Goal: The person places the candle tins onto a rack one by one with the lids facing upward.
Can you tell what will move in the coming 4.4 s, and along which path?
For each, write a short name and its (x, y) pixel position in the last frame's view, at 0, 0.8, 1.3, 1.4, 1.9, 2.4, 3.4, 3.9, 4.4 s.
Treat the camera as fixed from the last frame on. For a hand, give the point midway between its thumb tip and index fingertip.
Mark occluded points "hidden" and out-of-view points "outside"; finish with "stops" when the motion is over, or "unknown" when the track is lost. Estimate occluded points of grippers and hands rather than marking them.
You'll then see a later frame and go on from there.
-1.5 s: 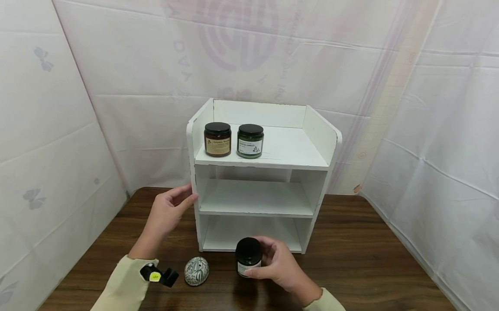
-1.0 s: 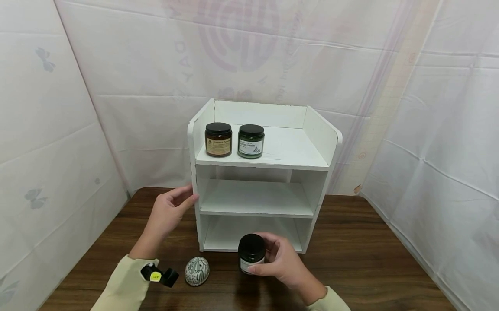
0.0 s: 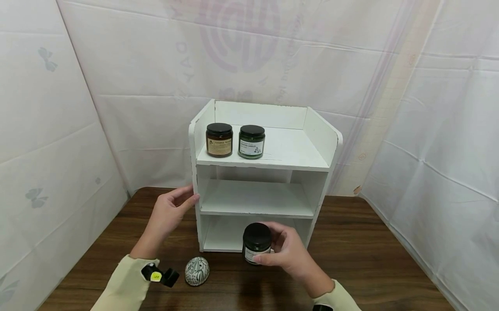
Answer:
dark green candle jar with white label: (257, 243) (263, 230) (264, 222) (265, 220) (266, 213) (268, 207) (273, 190) (277, 181) (280, 171)
right hand: (247, 243) (253, 229) (254, 222) (255, 220) (256, 212) (258, 206) (263, 189) (267, 180) (271, 169)

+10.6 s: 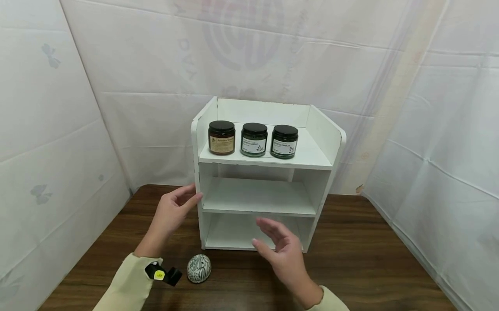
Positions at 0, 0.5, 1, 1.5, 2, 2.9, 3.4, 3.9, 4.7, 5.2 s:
right hand: (250, 232) (233, 245) (215, 255) (205, 257) (193, 263) (187, 265) stops

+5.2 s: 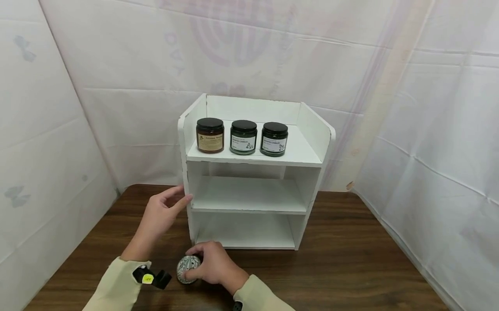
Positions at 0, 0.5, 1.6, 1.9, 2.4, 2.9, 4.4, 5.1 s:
round leaf-patterned candle tin: (189, 270) (189, 270) (188, 270) (188, 271) (190, 270) (192, 267) (197, 258) (198, 254)
right hand: (176, 268) (175, 268) (176, 273) (177, 273) (179, 272) (178, 269) (185, 257) (188, 253)

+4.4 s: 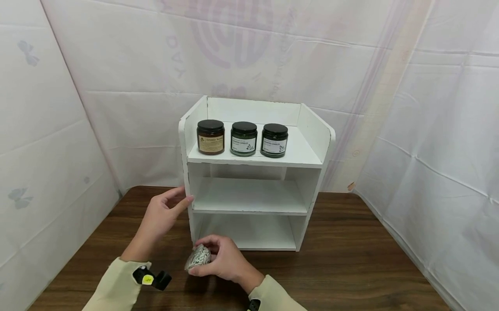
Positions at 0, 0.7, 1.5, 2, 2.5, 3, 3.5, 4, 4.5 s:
round leaf-patterned candle tin: (198, 259) (199, 255) (200, 252) (200, 252) (198, 254) (202, 252) (206, 250) (208, 249) (211, 251)
right hand: (186, 258) (189, 254) (190, 251) (190, 251) (188, 253) (192, 251) (195, 247) (198, 247) (202, 249)

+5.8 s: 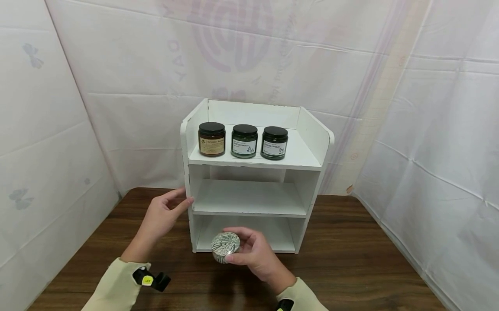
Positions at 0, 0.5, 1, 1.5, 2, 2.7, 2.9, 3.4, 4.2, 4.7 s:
round leaf-patterned candle tin: (225, 247) (232, 244) (240, 238) (249, 234) (257, 229) (273, 219) (277, 217) (283, 209) (293, 192) (299, 179)
right hand: (216, 245) (223, 242) (231, 237) (240, 231) (248, 227) (265, 217) (268, 215) (276, 207) (288, 189) (293, 176)

